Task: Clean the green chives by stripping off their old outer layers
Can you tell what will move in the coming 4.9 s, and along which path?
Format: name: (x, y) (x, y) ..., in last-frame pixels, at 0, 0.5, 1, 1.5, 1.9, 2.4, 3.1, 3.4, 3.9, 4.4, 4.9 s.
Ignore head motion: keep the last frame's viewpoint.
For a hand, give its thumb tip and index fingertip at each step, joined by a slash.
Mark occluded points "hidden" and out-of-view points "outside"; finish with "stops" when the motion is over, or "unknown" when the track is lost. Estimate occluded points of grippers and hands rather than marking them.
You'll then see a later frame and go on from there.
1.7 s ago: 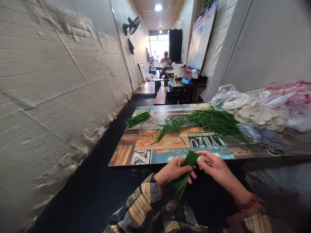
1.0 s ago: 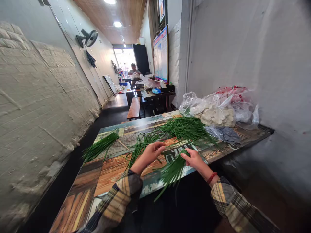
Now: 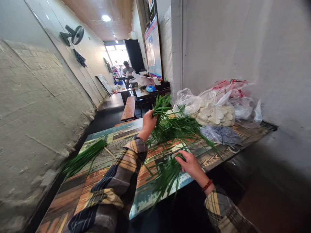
bunch of green chives: (170, 173) (171, 174) (171, 173) (172, 173) (170, 173) (171, 173) (174, 173) (171, 173) (133, 195) stops
handful of loose green chives: (161, 111) (140, 145) (130, 145) (134, 151) (134, 151) hidden hidden hidden hidden hidden hidden
small handful of loose green chives: hidden hidden hidden hidden (153, 143) (126, 133) (74, 195) (74, 195) hidden hidden hidden
left hand: (158, 116)/(160, 114) (139, 138)/(141, 139) (127, 138)/(130, 136) (125, 144)/(121, 136) (165, 147)/(163, 139) (146, 126)/(148, 128) (105, 174)/(105, 168) (124, 164)/(128, 162) (131, 171)/(133, 171) (127, 162)/(130, 163) (133, 167)/(135, 168)
right hand: (176, 157)/(175, 157) (177, 158)/(177, 157) (177, 159)/(178, 157) (177, 158)/(178, 157) (177, 158)/(177, 157) (178, 158)/(178, 156) (179, 160)/(181, 156) (177, 160)/(177, 157) (141, 171)/(141, 172) (140, 176)/(142, 178) (140, 174)/(142, 175)

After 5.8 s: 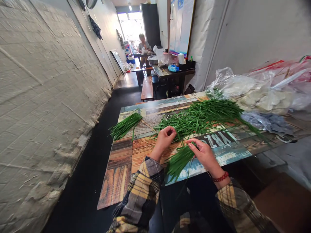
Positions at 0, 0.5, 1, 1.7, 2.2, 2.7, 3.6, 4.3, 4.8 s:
bunch of green chives: (181, 159) (182, 160) (182, 161) (192, 162) (188, 166) (187, 163) (187, 159) stops
left hand: (176, 133)/(176, 134) (176, 129)/(179, 133) (168, 126)/(169, 124) (195, 150)/(196, 154) (176, 133)/(178, 136) (181, 136)/(181, 135) (191, 139)/(189, 140) (189, 139)/(190, 140) (191, 143)/(193, 144)
right hand: (190, 144)/(186, 143) (189, 145)/(186, 144) (191, 145)/(187, 143) (200, 146)/(196, 144) (191, 146)/(190, 149) (191, 142)/(188, 143) (194, 141)/(190, 141) (194, 141)/(190, 139) (194, 142)/(192, 136)

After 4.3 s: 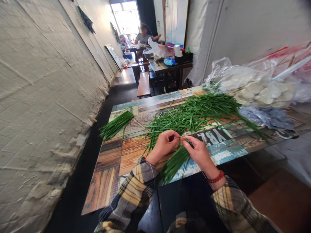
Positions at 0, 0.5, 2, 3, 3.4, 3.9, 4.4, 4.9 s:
right hand: (184, 142)/(181, 139) (184, 142)/(182, 136) (184, 142)/(181, 140) (185, 142)/(182, 140) (185, 142)/(182, 140) (185, 142)/(182, 140) (185, 142)/(184, 133) (185, 142)/(183, 134)

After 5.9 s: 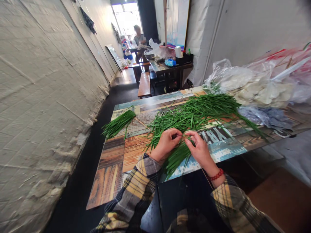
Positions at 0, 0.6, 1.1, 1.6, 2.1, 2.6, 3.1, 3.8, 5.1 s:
left hand: (181, 137)/(182, 138) (173, 130)/(176, 131) (167, 130)/(168, 131) (170, 130)/(171, 131) (177, 138)/(177, 138) (176, 135)/(178, 135) (182, 137)/(183, 138) stops

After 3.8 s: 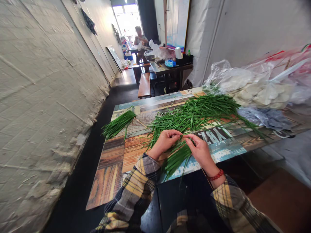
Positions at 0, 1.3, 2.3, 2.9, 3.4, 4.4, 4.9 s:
left hand: (181, 137)/(184, 137) (179, 137)/(184, 137) (171, 130)/(172, 131) (171, 132)/(173, 132) (174, 130)/(175, 128) (177, 127)/(179, 129) (175, 129)/(178, 128)
right hand: (187, 139)/(183, 137) (187, 139)/(187, 131) (186, 139)/(186, 138) stops

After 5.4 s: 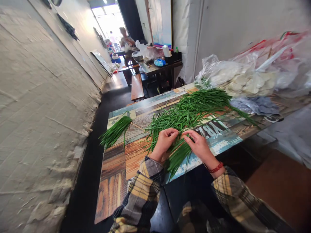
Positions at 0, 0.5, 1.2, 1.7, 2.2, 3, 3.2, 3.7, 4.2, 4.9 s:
left hand: (179, 133)/(179, 136) (181, 134)/(181, 137) (181, 136)/(182, 137) (180, 137)/(181, 139) (170, 129)/(172, 130) (170, 134)/(172, 135) (170, 132)/(171, 132) (172, 131)/(173, 132) (175, 132)/(175, 134) (179, 135)/(180, 137)

